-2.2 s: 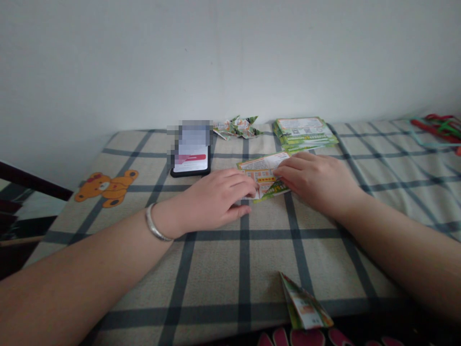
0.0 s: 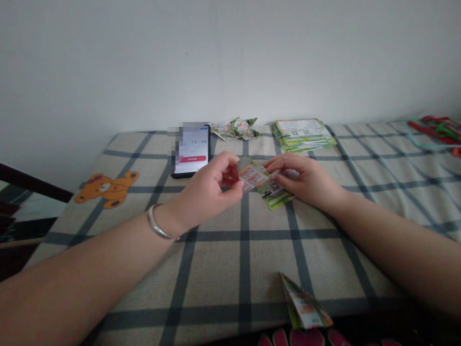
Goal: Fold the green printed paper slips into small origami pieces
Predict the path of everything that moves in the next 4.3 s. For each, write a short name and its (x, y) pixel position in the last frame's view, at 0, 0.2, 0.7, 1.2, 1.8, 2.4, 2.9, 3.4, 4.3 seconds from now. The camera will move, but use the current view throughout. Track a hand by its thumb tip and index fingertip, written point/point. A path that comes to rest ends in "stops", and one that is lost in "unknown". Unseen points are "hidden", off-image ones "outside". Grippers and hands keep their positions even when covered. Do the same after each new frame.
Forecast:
left hand: (242, 185)/(241, 175) (242, 180)/(242, 153) (242, 176)/(239, 162) (242, 183)/(249, 170) (244, 189)/(254, 181) (244, 190)/(258, 189) (246, 191)/(255, 188) (248, 199)/(261, 202) (243, 201)/(258, 207)
right hand: (273, 177)/(266, 174) (273, 173)/(271, 174) (270, 177)/(275, 177) (272, 178)/(273, 174) (272, 179)/(271, 167) (279, 182)/(271, 183) (278, 189)/(270, 192) (279, 193)/(269, 196) (265, 184)/(264, 188)

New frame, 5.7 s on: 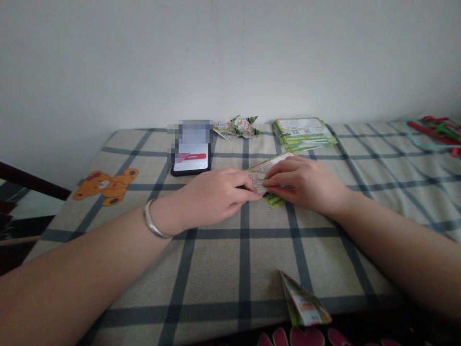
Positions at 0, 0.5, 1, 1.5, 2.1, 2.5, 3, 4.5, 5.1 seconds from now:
left hand: (244, 199)/(261, 199) (246, 198)/(263, 195) (247, 199)/(261, 195) (246, 200)/(258, 194) (246, 201)/(258, 195) (246, 201)/(259, 196) (245, 200)/(261, 197) (239, 188)/(239, 187) (247, 194)/(254, 189)
right hand: (270, 189)/(265, 188) (270, 184)/(265, 182) (270, 184)/(264, 183) (275, 193)/(270, 194) (274, 192)/(269, 193) (278, 187)/(273, 187) (283, 182)/(278, 184) (268, 184)/(267, 171) (273, 178)/(271, 174)

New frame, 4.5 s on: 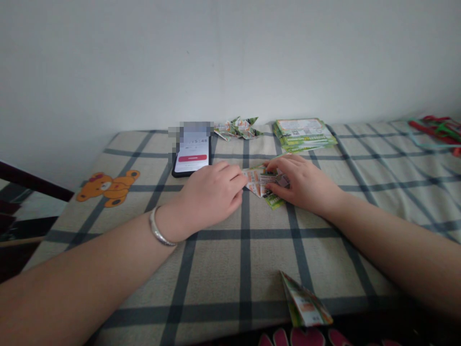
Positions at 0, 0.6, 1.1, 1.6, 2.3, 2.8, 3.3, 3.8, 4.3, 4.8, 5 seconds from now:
left hand: (240, 189)/(240, 188) (248, 195)/(255, 190) (246, 191)/(250, 184) (246, 192)/(255, 187) (248, 195)/(253, 189) (247, 194)/(250, 189) (249, 196)/(252, 195) (253, 209)/(252, 196) (251, 207)/(254, 196) (253, 207)/(253, 197) (252, 208)/(250, 197)
right hand: (268, 185)/(267, 172) (273, 179)/(272, 175) (278, 186)/(270, 186) (272, 189)/(268, 184) (274, 193)/(263, 191) (269, 201)/(268, 201) (264, 203)/(265, 202) (267, 204)/(265, 202) stops

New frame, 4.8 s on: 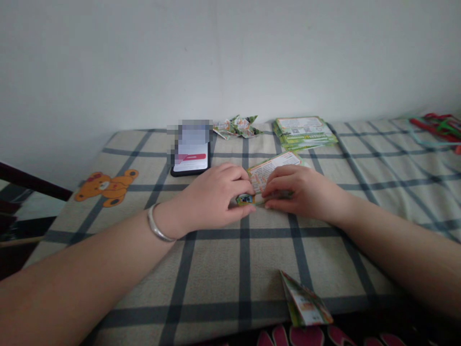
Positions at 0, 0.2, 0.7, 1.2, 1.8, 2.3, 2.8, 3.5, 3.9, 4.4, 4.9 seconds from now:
left hand: (252, 206)/(252, 196) (251, 207)/(249, 196) (250, 204)/(245, 196) (253, 198)/(248, 195) (252, 194)/(247, 194) (255, 192)/(245, 194) (253, 191)/(244, 191) (248, 194)/(248, 188) (247, 194)/(255, 193) (247, 196)/(256, 194) (245, 198)/(251, 198)
right hand: (267, 203)/(266, 201) (267, 202)/(266, 199) (266, 199)/(269, 200) (267, 197)/(267, 198) (268, 189)/(272, 193) (263, 187)/(270, 191) (261, 187)/(269, 190) (263, 187)/(272, 187) (271, 186)/(274, 184) (277, 186)/(278, 185) (281, 185)/(280, 183)

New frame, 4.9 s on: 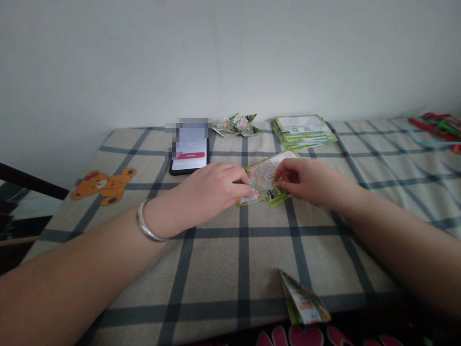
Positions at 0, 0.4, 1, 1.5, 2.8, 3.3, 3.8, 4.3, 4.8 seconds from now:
left hand: (244, 196)/(250, 196) (241, 195)/(248, 196) (242, 193)/(247, 197) (235, 190)/(244, 203) (231, 188)/(237, 200) (241, 187)/(253, 170) (250, 200)/(253, 180) (248, 203)/(248, 181) (249, 194)/(249, 182)
right hand: (280, 184)/(279, 181) (273, 191)/(264, 197) (273, 193)/(265, 195) (283, 188)/(273, 196) (286, 178)/(282, 177) (273, 187)/(269, 182) (272, 185)/(267, 187) (272, 186)/(263, 182) (272, 184)/(266, 178)

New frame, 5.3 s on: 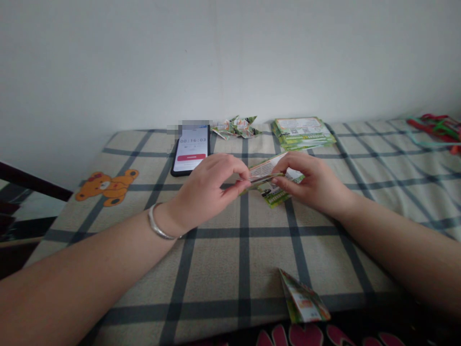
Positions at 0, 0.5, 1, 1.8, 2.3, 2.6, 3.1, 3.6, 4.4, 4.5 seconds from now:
green printed paper slip, partly folded: (272, 179) (272, 177) (274, 180) (274, 183) (277, 181) (277, 181) (279, 180) (280, 178) stops
left hand: (248, 181)/(246, 181) (248, 185)/(249, 193) (248, 197)/(249, 204) (247, 190)/(252, 197) (243, 191)/(252, 196) (240, 192)/(253, 197) (246, 202)/(252, 202) (251, 197)/(244, 198) (251, 190)/(242, 194) (250, 189)/(242, 194)
right hand: (273, 179)/(275, 181) (283, 180)/(274, 182) (274, 187)/(269, 187) (270, 199)/(263, 196) (266, 203)/(261, 201) (264, 206)/(259, 203) (270, 201)/(273, 201) (267, 194)/(270, 196) (260, 190)/(265, 192) (260, 189)/(264, 192)

